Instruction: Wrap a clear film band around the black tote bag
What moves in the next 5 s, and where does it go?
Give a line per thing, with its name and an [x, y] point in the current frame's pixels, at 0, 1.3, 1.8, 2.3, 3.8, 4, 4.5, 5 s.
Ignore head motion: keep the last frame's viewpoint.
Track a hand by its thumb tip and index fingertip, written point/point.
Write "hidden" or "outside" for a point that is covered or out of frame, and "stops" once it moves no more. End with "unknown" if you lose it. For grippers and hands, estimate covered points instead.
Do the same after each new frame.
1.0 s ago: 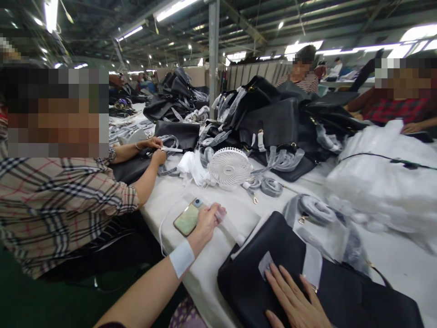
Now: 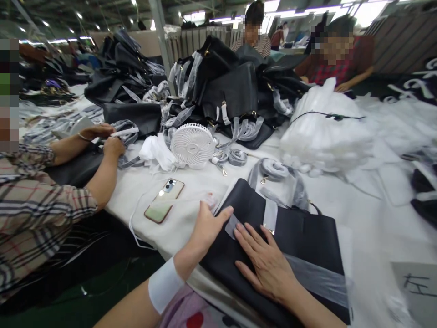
clear film band: [234, 228] [276, 259] [274, 250] [281, 260] [269, 252] [267, 257] [263, 256] [259, 255]
right hand: [239, 258]/[233, 232] [237, 262]/[229, 234] [268, 243]/[256, 227] [300, 249]/[293, 245] [289, 291]/[278, 268] [335, 327]/[315, 302] outside unknown

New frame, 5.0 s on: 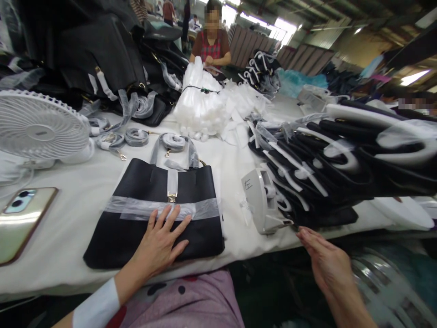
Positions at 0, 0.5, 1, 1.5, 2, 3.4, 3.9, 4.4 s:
small piece of clear tape: [294, 227] [281, 237] [210, 222] [187, 208] [187, 208] hidden hidden hidden
left hand: [189, 240]/[192, 217] [187, 238]/[192, 216] [187, 239]/[191, 214] [186, 238]/[188, 212] [188, 237]/[186, 208] [187, 237]/[187, 212] stops
right hand: [302, 230]/[304, 232] [280, 239]/[282, 243] [212, 221]/[212, 228] [188, 205]/[197, 212] [188, 203]/[197, 209] unknown

